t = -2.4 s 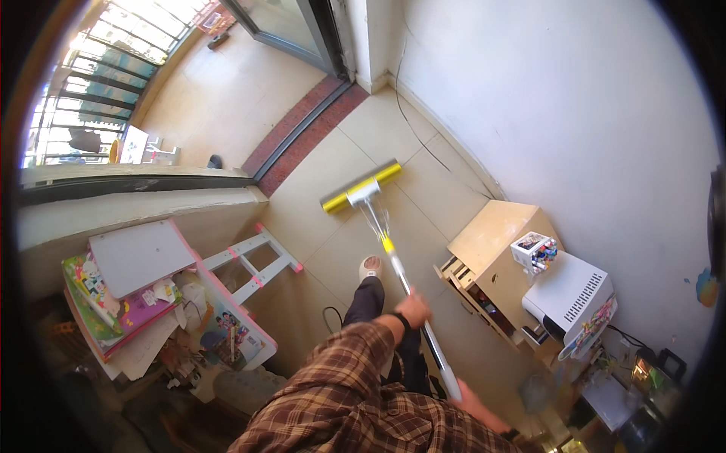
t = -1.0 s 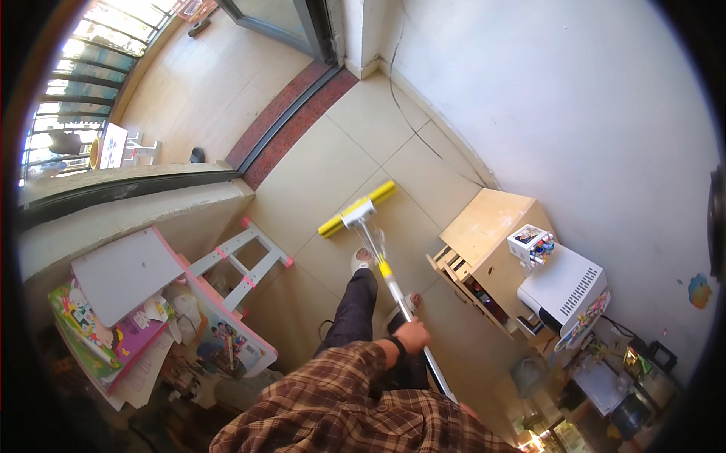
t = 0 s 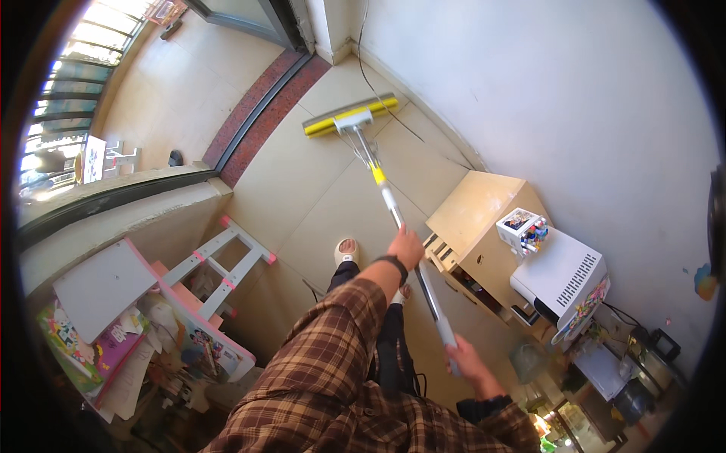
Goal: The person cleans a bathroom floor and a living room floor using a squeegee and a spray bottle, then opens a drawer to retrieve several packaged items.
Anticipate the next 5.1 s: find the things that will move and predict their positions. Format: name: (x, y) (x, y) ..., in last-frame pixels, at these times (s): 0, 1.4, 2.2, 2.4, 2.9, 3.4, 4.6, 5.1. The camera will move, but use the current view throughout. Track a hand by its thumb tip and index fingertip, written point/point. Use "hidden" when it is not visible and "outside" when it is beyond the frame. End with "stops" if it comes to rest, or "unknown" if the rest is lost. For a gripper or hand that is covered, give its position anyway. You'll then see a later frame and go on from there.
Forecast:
yellow sponge mop with silver handle: (380, 179) (372, 133) (423, 214) (430, 224) (443, 250) (448, 272) (447, 254) (410, 300)
left hand: (409, 252)/(407, 252) (403, 189)/(406, 187) (428, 285)/(428, 282) (430, 299)/(433, 290) (444, 319)/(442, 315) (461, 333)/(459, 330) (433, 322)/(435, 323) (418, 361)/(419, 362)
right hand: (441, 345)/(437, 338) (454, 267)/(450, 267) (448, 362)/(443, 355) (450, 371)/(444, 362) (463, 391)/(457, 387) (486, 402)/(483, 394) (437, 399)/(436, 389) (433, 422)/(436, 409)

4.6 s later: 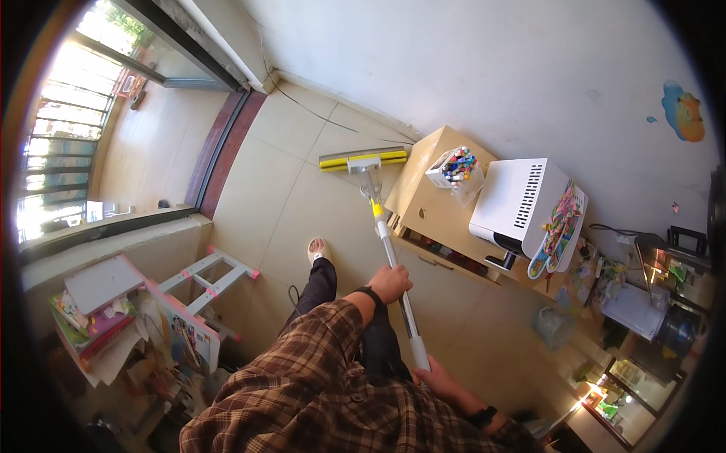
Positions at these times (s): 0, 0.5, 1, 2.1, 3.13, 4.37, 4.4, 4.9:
yellow sponge mop with silver handle: (378, 212) (366, 271) (351, 300) (308, 305) (303, 273) (421, 379) (417, 377) (276, 272)
left hand: (393, 288)/(395, 288) (396, 336)/(398, 337) (371, 369)/(375, 368) (349, 350)/(355, 347) (320, 314)/(323, 314) (420, 424)/(419, 424) (417, 420)/(417, 420) (307, 302)/(309, 300)
right hand: (408, 367)/(407, 358) (429, 402)/(431, 388) (393, 429)/(397, 416) (385, 413)/(381, 403) (338, 389)/(339, 377) outside outside (340, 378)/(335, 363)

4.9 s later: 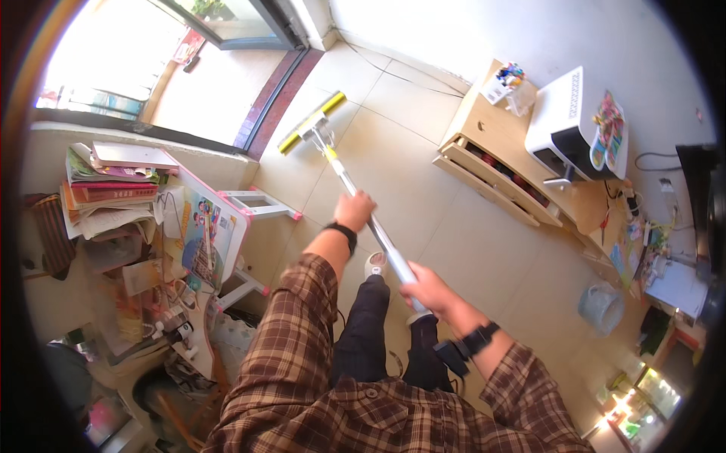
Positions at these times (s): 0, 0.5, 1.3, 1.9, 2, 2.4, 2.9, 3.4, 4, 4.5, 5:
yellow sponge mop with silver handle: (332, 156) (311, 150) (365, 221) (300, 181) (308, 189) (349, 218) (429, 294) (422, 291) (429, 293) (434, 289) (434, 288)
light wooden drawer: (499, 180) (499, 180) (499, 180) (499, 180) (499, 180) (499, 180) (499, 180) (499, 180) (481, 167) (478, 184) (483, 188)
left hand: (358, 212)/(361, 211) (342, 205)/(345, 204) (400, 306)/(403, 301) (341, 238)/(346, 236) (355, 245)/(358, 243) (391, 276)/(395, 275) (466, 350)/(469, 343) (471, 332)/(468, 332) (478, 312)/(475, 311) (483, 303)/(479, 305) (484, 301)/(480, 304)
right hand: (395, 289)/(389, 271) (366, 265)/(366, 262) (431, 376)/(429, 354) (371, 300)/(368, 283) (389, 307)/(385, 288) (433, 343)/(428, 325) (515, 389)/(510, 379) (528, 226)/(527, 216) (504, 195)/(503, 186) (490, 223)/(490, 213) (513, 210)/(523, 193)

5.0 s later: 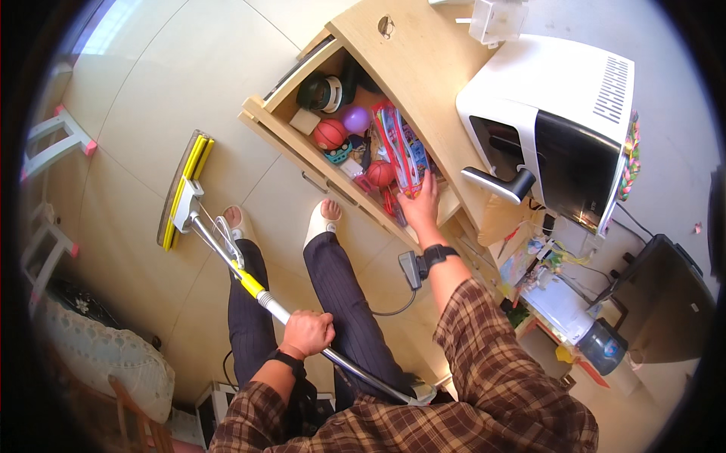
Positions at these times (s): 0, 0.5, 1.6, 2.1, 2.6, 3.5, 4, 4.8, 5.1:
yellow sponge mop with silver handle: (252, 285) (251, 285) (222, 402) outside hidden hidden hidden hidden hidden
insole packet with pink house on blue print: (406, 147) (405, 154) (630, 395) hidden hidden hidden hidden hidden hidden
insole packet with red house on green print: (392, 149) (395, 157) (640, 364) hidden hidden hidden hidden hidden hidden
left hand: (323, 323)/(317, 325) (322, 321)/(316, 322) (271, 435)/(262, 426) outside unknown
right hand: (395, 188)/(419, 167) (413, 194)/(423, 167) (595, 408)/(579, 389) outside unknown

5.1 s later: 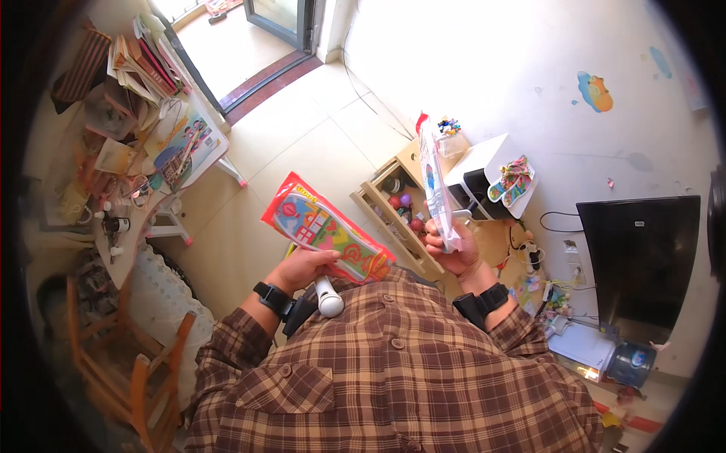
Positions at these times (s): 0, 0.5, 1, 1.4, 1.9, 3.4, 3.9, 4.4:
insole packet with pink house on blue print: (436, 185) (391, 202) (356, 220) (318, 235) (351, 206) (424, 191) (405, 213) (381, 256)
insole packet with red house on green print: (326, 231) (323, 242) (307, 266) (299, 261) (327, 223) (326, 225) (321, 223) (313, 231)
left hand: (331, 251)/(336, 240) (329, 256)/(337, 247) (304, 270)/(317, 266) (305, 256)/(318, 258) (329, 254)/(336, 237) (330, 245)/(336, 233) (328, 253)/(336, 238) (327, 255)/(335, 238)
right hand: (445, 211)/(421, 210) (404, 233)/(397, 208) (380, 237)/(365, 227) (355, 274)/(342, 253) (368, 252)/(361, 233) (438, 207)/(414, 202) (422, 229)/(400, 238) (399, 223)/(378, 239)

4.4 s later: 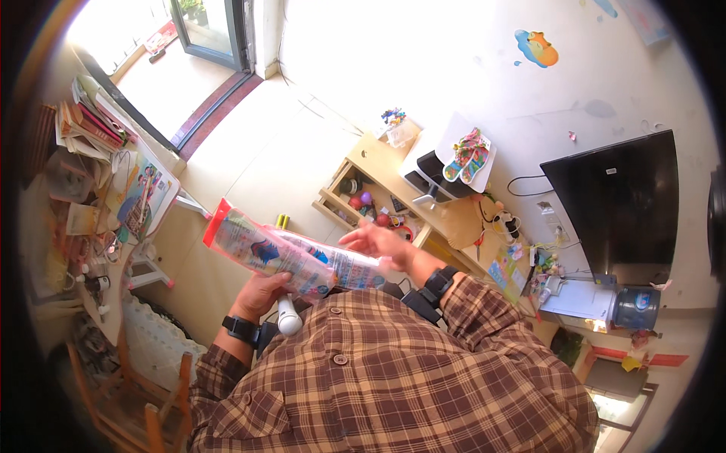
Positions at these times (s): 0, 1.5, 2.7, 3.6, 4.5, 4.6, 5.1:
insole packet with pink house on blue print: (338, 262) (406, 197) (443, 188) (363, 203) (398, 198) (397, 198) (352, 259)
insole packet with red house on green print: (267, 251) (280, 242) (278, 238) (286, 241) (284, 237) (284, 237) (279, 245)
right hand: (349, 225)/(333, 245) (405, 222)/(406, 210) (440, 210)/(419, 222) (378, 213)/(357, 221) (407, 218)/(370, 227) (406, 220)/(370, 226) (367, 257)/(358, 279)

